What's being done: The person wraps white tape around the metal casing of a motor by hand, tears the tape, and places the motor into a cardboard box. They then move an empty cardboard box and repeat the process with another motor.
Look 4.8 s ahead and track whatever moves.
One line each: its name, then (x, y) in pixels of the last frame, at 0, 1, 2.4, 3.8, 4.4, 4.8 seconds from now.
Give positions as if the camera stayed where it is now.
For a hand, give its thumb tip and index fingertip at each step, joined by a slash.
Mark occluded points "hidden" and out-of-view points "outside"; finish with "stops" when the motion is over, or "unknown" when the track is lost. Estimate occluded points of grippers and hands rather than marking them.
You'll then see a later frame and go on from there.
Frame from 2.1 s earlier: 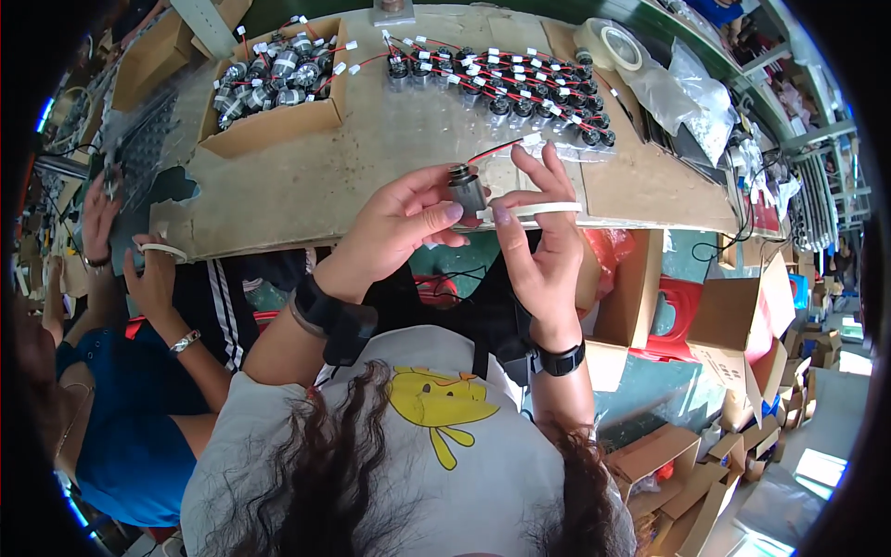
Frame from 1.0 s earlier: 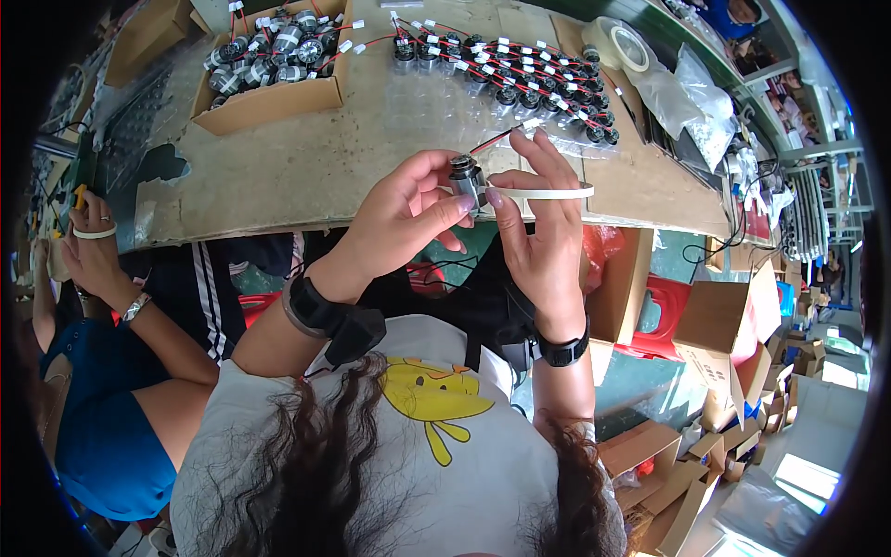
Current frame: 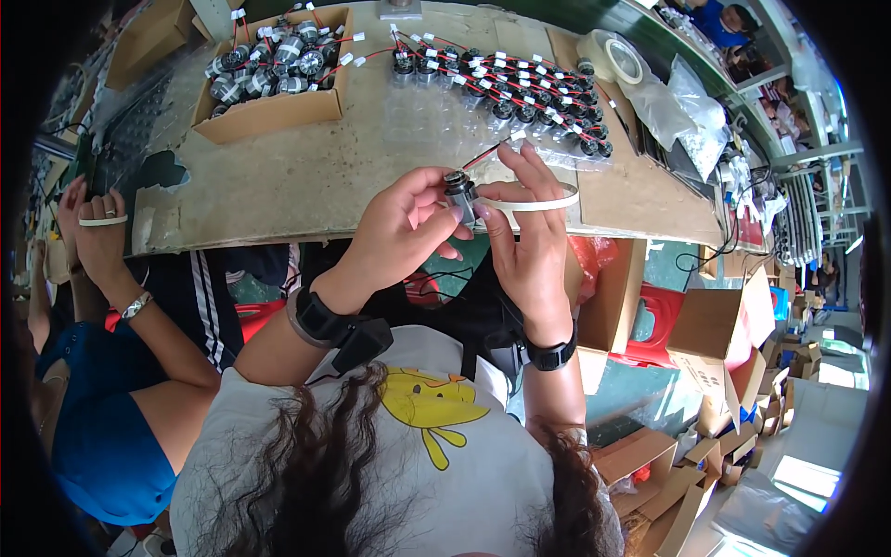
silver motor with red wire: (462, 198) (446, 201) (441, 211) (447, 188) (447, 183) (446, 197)
thin white tape roll: (529, 200) (522, 191) (532, 197) hidden (514, 175) (535, 188)
left hand: (460, 211)/(459, 180) (451, 209)/(455, 171) (440, 229)/(446, 189) (441, 198)/(450, 171) (438, 192)/(452, 166) (439, 210)/(448, 175)

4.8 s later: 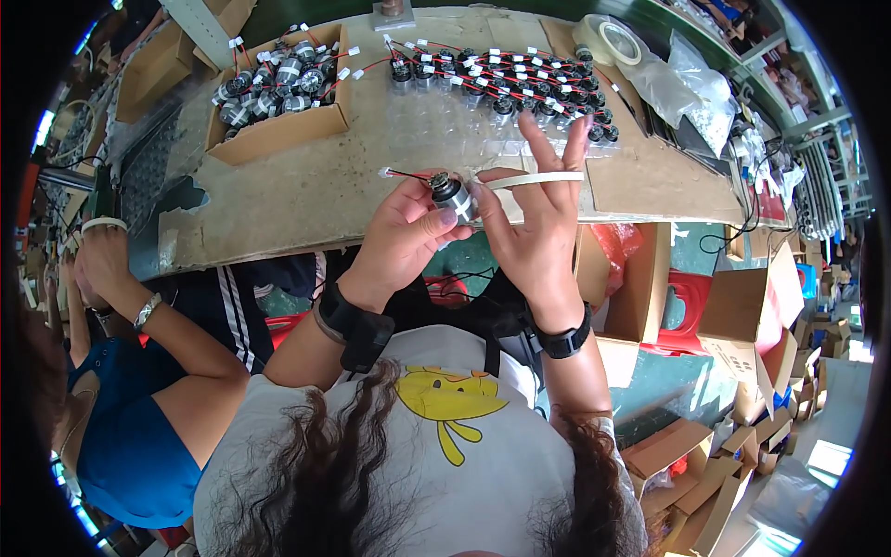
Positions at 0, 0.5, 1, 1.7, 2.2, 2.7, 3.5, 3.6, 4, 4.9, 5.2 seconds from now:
thin white tape roll: (536, 178) (521, 177) (525, 188) (522, 191) (532, 186) (523, 186) (529, 186) (527, 187) (527, 182) (521, 179) (536, 186)
left hand: (445, 210)/(451, 175) (439, 203)/(449, 169) (440, 213)/(450, 175) (448, 210)/(449, 173) (438, 207)/(436, 172) (442, 210)/(446, 174) (434, 215)/(438, 181) (433, 214)/(440, 181) (433, 211)/(445, 175) (425, 207)/(436, 176) (425, 213)/(437, 181)
right hand: (487, 186)/(491, 172) (484, 200)/(482, 185) (484, 196)/(481, 185) (478, 195)/(475, 181) (483, 195)/(485, 180) (472, 196)/(477, 180) (485, 192)/(487, 180) (479, 193)/(486, 182) (478, 195)/(485, 184) (480, 202)/(483, 189) (490, 188)/(495, 178)

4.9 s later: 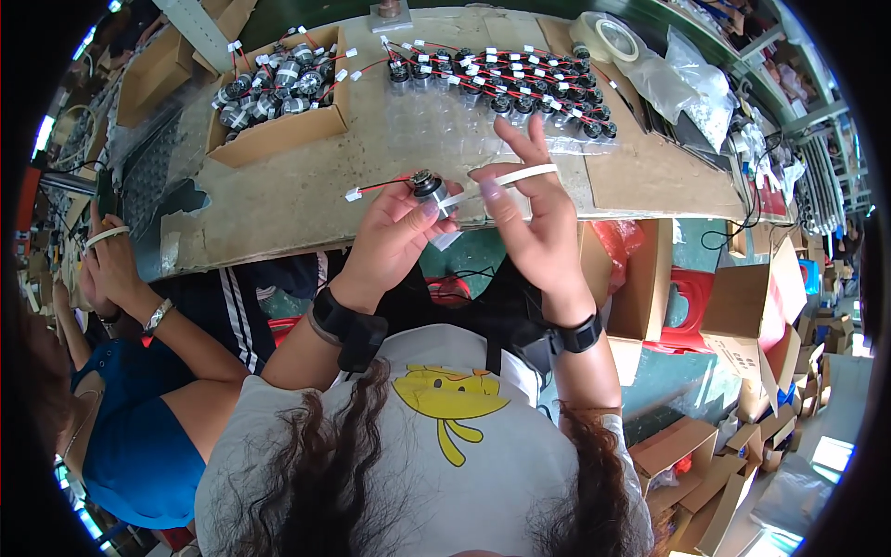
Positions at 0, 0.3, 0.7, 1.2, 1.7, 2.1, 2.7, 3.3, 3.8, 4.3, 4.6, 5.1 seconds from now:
silver motor with red wire: (432, 195) (437, 197) (440, 198) (433, 203) (441, 202) (438, 204) (403, 198) hidden hidden hidden hidden hidden
thin white tape roll: (518, 175) (533, 183) (520, 188) (521, 191) (519, 197) (515, 197) (577, 163) (596, 204) (600, 246) (599, 197) (565, 192) (568, 201)
silver motor with red wire: (501, 106) (501, 106) (501, 106) (501, 106) (501, 106) (501, 106) (501, 106) (501, 106) (491, 104) (504, 120) (496, 184) (502, 194)
left hand: (424, 206)/(434, 175) (423, 211)/(434, 180) (427, 208)/(439, 175) (432, 224)/(441, 178) (449, 229)/(447, 172) (451, 224)/(445, 175) (411, 212)/(409, 170) (365, 73)/(363, 48) (482, 112)/(495, 101) (487, 113)/(492, 103) (477, 169)/(484, 166) (460, 187)/(481, 170)
right hand: (478, 199)/(481, 187) (487, 186)/(492, 175) (472, 190)/(483, 183) (475, 214)/(471, 192) (478, 216)/(471, 201) (474, 217)/(468, 206) (537, 164)/(534, 158) (569, 205)/(568, 198) (569, 249)/(574, 239) (558, 206)/(573, 185) (512, 215)/(534, 177) (508, 224)/(533, 186)

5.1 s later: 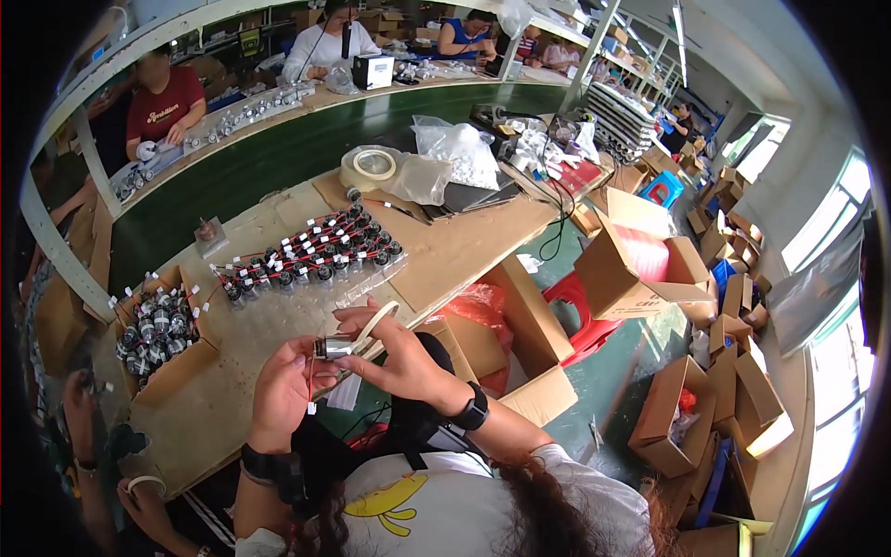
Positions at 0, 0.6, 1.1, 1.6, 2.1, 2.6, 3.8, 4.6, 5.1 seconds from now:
thin white tape roll: (374, 326) (361, 314) (352, 332) (352, 334) (354, 323) (351, 340) (354, 341) (347, 321) (348, 323)
silver motor with red wire: (333, 348) (316, 333) (311, 376) (318, 376) (321, 376) (321, 370) (315, 372) stops
left hand: (304, 359)/(312, 340) (313, 347)/(305, 319) (306, 370)/(320, 352) (329, 369)/(335, 366) (324, 370)/(333, 354) (324, 382)/(320, 351) (322, 381)/(318, 357) (316, 379)/(310, 354) (316, 382)/(310, 356)
right hand: (346, 366)/(345, 332) (336, 345)/(328, 316) (352, 347)/(325, 332) (348, 356)/(326, 342) (340, 347)/(334, 340) (338, 365)/(328, 359) (333, 366)/(326, 357) (324, 349)/(320, 345) (322, 350)/(318, 348)

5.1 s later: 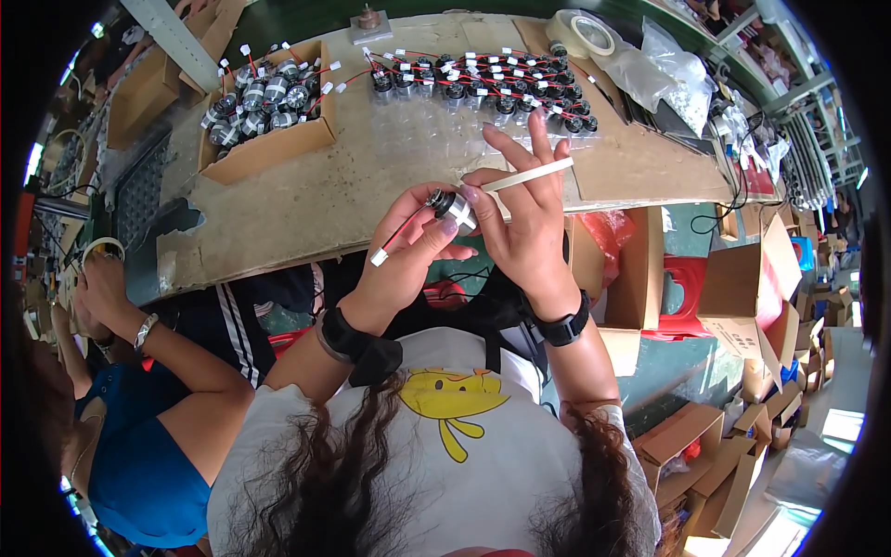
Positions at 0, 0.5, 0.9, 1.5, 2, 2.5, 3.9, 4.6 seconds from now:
thin white tape roll: (528, 174) (513, 165) (515, 167) (505, 165) (516, 174) (518, 176) (505, 173) (535, 185)
silver motor with red wire: (451, 207) (447, 198) (437, 194) (437, 193) (441, 197) (441, 199) (440, 205) (441, 210)
left hand: (449, 221)/(453, 188) (442, 207)/(449, 174) (439, 209)/(434, 175) (439, 209)/(433, 174) (442, 212)/(443, 178) stops

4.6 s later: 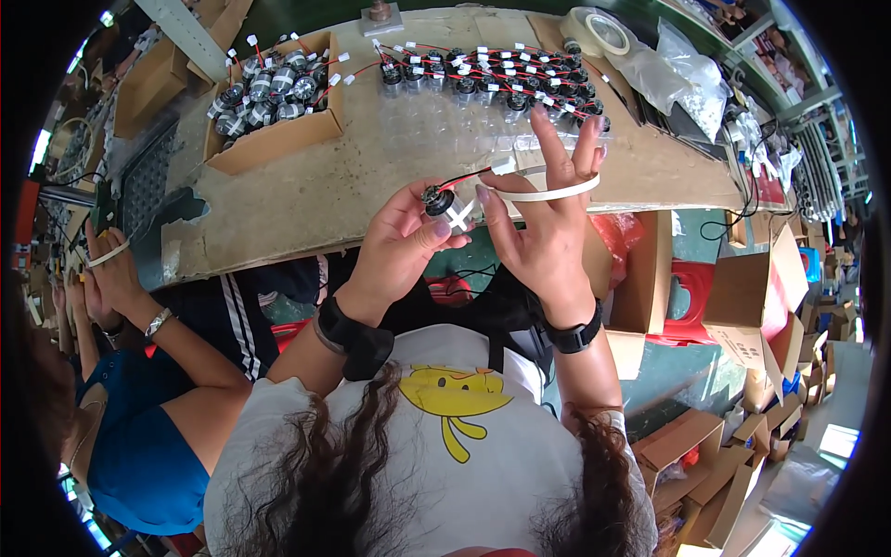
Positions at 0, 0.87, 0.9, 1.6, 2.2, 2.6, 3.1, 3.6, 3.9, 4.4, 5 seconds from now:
thin white tape roll: (544, 185) (520, 191) (520, 191) (518, 195) (530, 190) (531, 196) (541, 208) (545, 230) (537, 206) (527, 199) (517, 199)
left hand: (441, 222)/(450, 181) (441, 226)/(444, 179) (442, 225)/(444, 179) (446, 224)/(446, 181) (442, 229)/(446, 186) (444, 231)/(443, 182) (447, 238)/(435, 185) (447, 241)/(430, 187) (446, 245)/(432, 190) (442, 231)/(444, 188) (440, 230)/(444, 185)
right hand: (491, 192)/(489, 182) (469, 197)/(464, 188) (468, 197)/(462, 188) (475, 202)/(467, 190) (485, 206)/(478, 194) (485, 211)/(475, 198) (489, 227)/(479, 218) (485, 243)/(474, 236) (487, 223)/(482, 215) (482, 218)/(480, 201) (469, 214)/(469, 197)

